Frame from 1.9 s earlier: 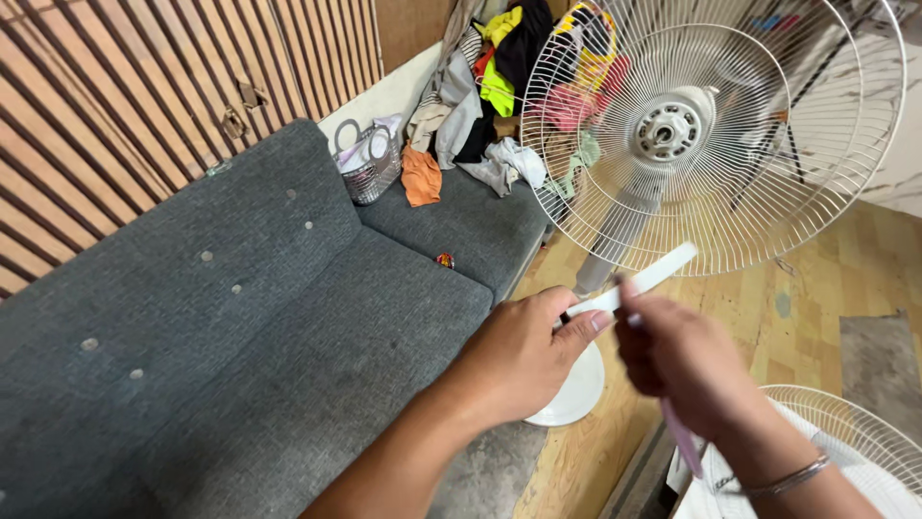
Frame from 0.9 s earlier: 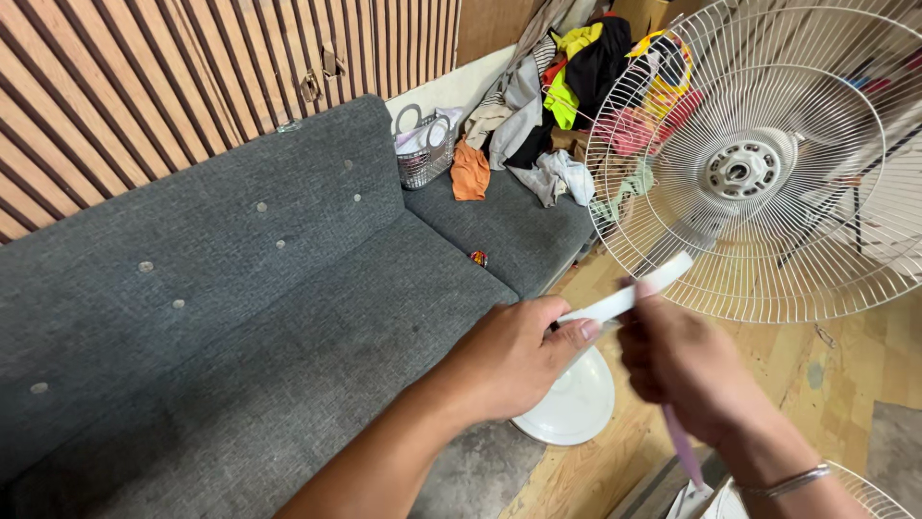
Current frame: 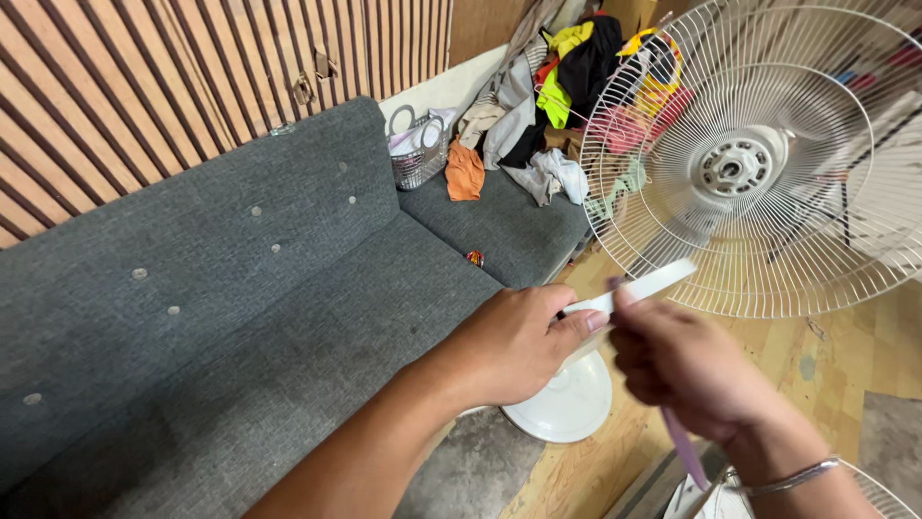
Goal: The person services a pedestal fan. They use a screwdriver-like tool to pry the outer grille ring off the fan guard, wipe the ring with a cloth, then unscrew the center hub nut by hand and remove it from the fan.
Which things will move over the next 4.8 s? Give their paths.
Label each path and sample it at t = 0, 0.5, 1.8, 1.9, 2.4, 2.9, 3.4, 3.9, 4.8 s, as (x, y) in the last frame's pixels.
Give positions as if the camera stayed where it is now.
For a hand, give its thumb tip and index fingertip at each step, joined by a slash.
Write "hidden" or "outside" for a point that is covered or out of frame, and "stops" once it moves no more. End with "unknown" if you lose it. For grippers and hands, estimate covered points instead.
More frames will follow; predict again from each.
white plastic fan guard ring: (599, 303) (596, 304) (591, 285) (590, 283) (560, 292) (567, 292) (610, 292) (682, 306) (768, 358)
purple toothbrush: (667, 412) (680, 396) (613, 400) (612, 398) (653, 374) (671, 370) (704, 396) (714, 431) outside
left hand: (599, 317)/(563, 338) (582, 316)/(554, 338) (553, 303)/(534, 314) (551, 305)/(532, 316) (532, 304)/(514, 329) (535, 304)/(521, 325) (573, 297)/(554, 315) (663, 306)/(635, 325) (725, 350)/(678, 359)
right hand: (623, 289)/(638, 336) (654, 271)/(646, 318) (570, 282)/(592, 336) (566, 283)/(589, 339) (621, 257)/(623, 298) (638, 246)/(645, 292) (692, 268)/(691, 311) (739, 304)/(736, 347) (854, 382)/(826, 426)

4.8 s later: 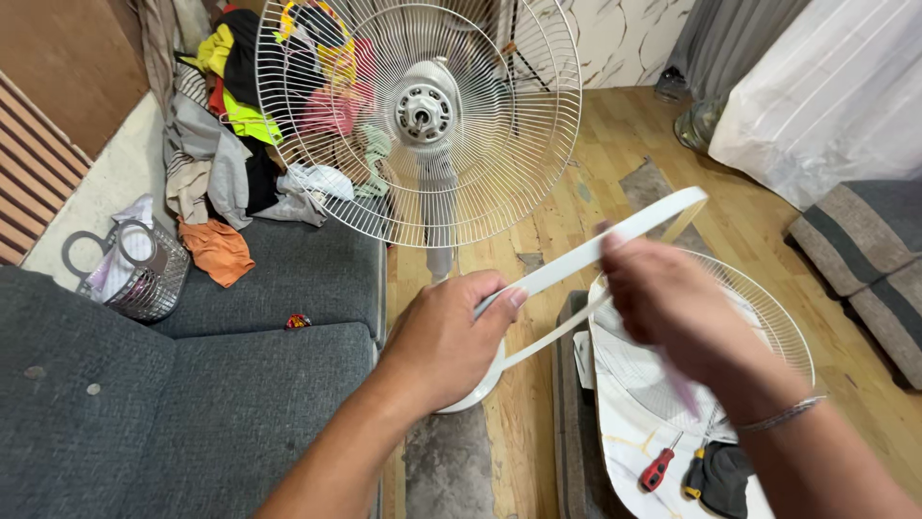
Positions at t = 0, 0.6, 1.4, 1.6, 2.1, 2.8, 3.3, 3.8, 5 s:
white plastic fan guard ring: (550, 272) (533, 293) (517, 282) (511, 290) (482, 294) (388, 306) (306, 360) (272, 404) (247, 383)
purple toothbrush: (666, 363) (644, 377) (621, 351) (609, 364) (607, 328) (506, 333) (441, 359) (416, 377) (402, 409)
left hand: (521, 292)/(499, 320) (496, 314)/(476, 339) (497, 302)/(489, 327) (496, 307)/(480, 335) (456, 325)/(450, 350) (371, 328)/(387, 367) (296, 389)/(318, 404) (267, 432)/(290, 441) (231, 455)/(249, 457)
right hand: (608, 237)/(615, 282) (598, 243)/(612, 290) (578, 225)/(583, 274) (539, 249)/(566, 297) (539, 226)/(555, 270) (403, 239)/(439, 279) (308, 293)/(361, 333) (275, 341)/(326, 359) (248, 346)/(310, 375)

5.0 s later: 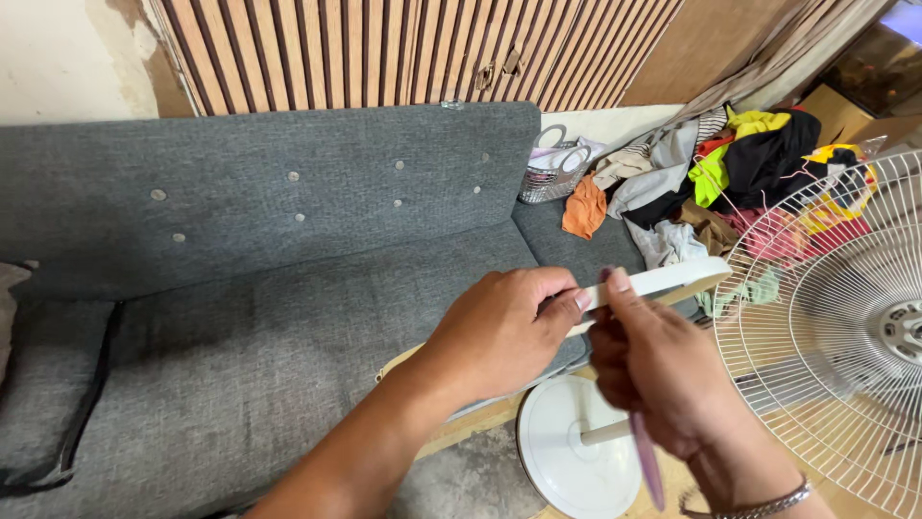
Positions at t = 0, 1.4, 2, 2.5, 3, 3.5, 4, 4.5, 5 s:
white plastic fan guard ring: (641, 284) (636, 300) (609, 306) (634, 288) (639, 284) (594, 301) (594, 297) (584, 294) (580, 308)
purple toothbrush: (635, 418) (631, 432) (665, 420) (640, 426) (640, 422) (652, 412) (674, 390) (697, 378) (698, 389)
left hand: (587, 297)/(570, 309) (586, 318)/(559, 336) (582, 318)/(564, 335) (577, 310)/(562, 324) (593, 302)/(569, 320) (580, 310)/(558, 327) (560, 314)/(548, 333) (548, 312)/(519, 342) (544, 320)/(524, 342)
right hand: (631, 269)/(631, 325) (613, 284)/(613, 344) (664, 284)/(654, 331) (622, 281)/(625, 339) (618, 276)/(629, 333) (624, 268)/(639, 327) (685, 249)/(663, 282) (702, 239)/(692, 283) (682, 255)/(680, 301)

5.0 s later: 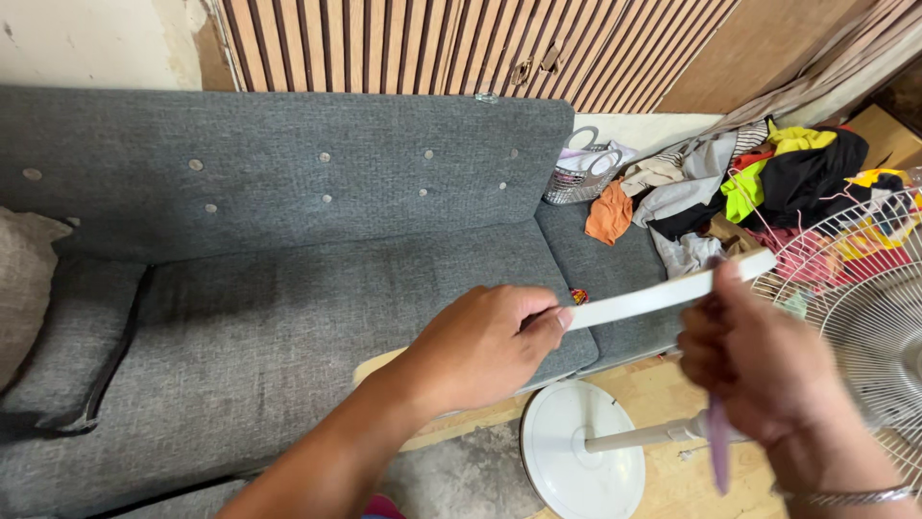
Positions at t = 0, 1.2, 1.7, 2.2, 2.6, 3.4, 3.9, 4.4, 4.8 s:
white plastic fan guard ring: (602, 310) (613, 302) (620, 303) (617, 303) (628, 295) (625, 272) (601, 245) (586, 249) (611, 253)
purple toothbrush: (716, 404) (691, 410) (693, 403) (660, 427) (664, 414) (664, 395) (653, 359) (686, 327) (689, 344)
left hand: (565, 319)/(542, 339) (583, 309)/(560, 333) (583, 315)/(573, 333) (597, 307)/(573, 326) (605, 301)/(584, 317) (610, 273)/(587, 296) (582, 251)/(571, 272) (553, 259)/(540, 287) (584, 262)/(572, 284)
right hand: (712, 266)/(706, 313) (687, 267)/(679, 315) (706, 261)/(693, 312) (665, 282)/(666, 333) (698, 277)/(687, 325) (668, 245)/(672, 300) (649, 216)/(651, 262) (681, 175)/(675, 234) (694, 203)/(682, 238)

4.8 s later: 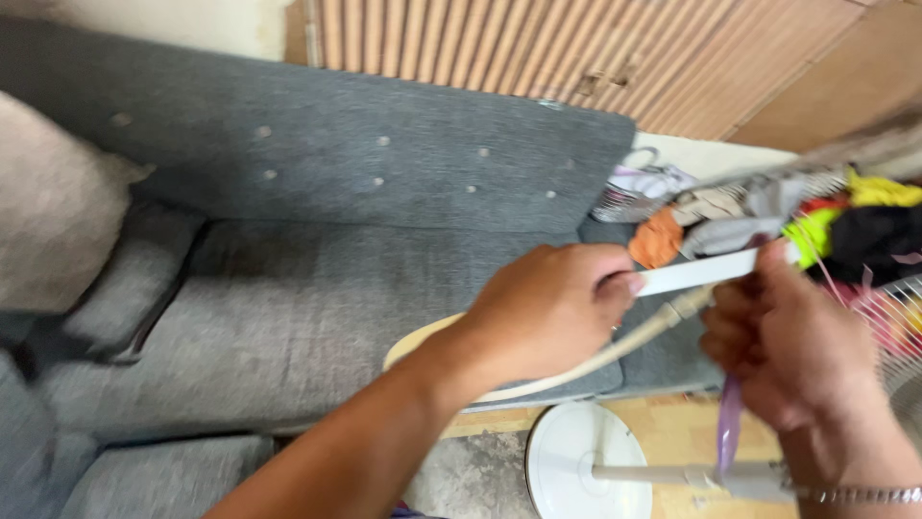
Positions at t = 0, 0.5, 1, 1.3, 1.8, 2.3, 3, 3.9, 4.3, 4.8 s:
white plastic fan guard ring: (666, 278) (724, 333) (805, 431) (795, 402) (707, 309) (687, 269) (702, 355) outside outside outside
purple toothbrush: (732, 386) (767, 478) outside outside (705, 439) (646, 408) (689, 491) outside outside outside
left hand: (636, 283)/(617, 302) (690, 321)/(660, 338) (772, 424)/(725, 427) (745, 392)/(705, 401) (687, 309)/(653, 328) (620, 282)/(605, 291) (703, 347)/(676, 360) (858, 437)/(840, 464) outside outside
right hand: (762, 240)/(742, 275) (829, 338)/(800, 384) (859, 450)/(821, 501) outside/(888, 460) (756, 280)/(745, 338) (665, 252)/(668, 315) (738, 337)/(721, 404) outside outside outside

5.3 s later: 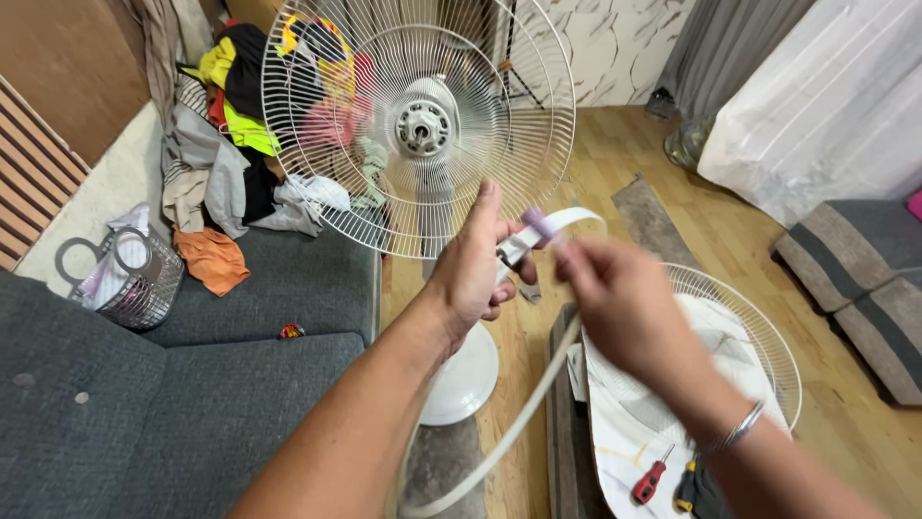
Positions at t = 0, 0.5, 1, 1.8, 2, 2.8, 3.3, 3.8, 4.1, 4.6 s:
white plastic fan guard ring: (516, 248) (513, 242) (557, 237) (535, 288) (526, 288) (547, 280) (566, 301) (564, 309) stops
purple toothbrush: (556, 245) (558, 261) (652, 234) (601, 382) (626, 341) (622, 360) (654, 354) (653, 353) (648, 362) (625, 408)
left hand: (487, 181)/(547, 240) (487, 166)/(554, 234) (533, 241)/(555, 260) (514, 298)/(501, 321) (494, 304)/(480, 330) (527, 293)/(520, 324) (536, 324)/(527, 353) (529, 331)/(516, 360) (533, 332)/(522, 358) (553, 327)/(543, 344)
right hand: (555, 257)/(558, 286) (567, 270)/(570, 301) (635, 234)/(618, 254) (567, 268)/(576, 309) (602, 239)/(603, 279) (595, 243)/(609, 290) (638, 244)/(636, 286) (651, 238)/(648, 280) (661, 249)/(644, 288) (636, 349)/(616, 341)

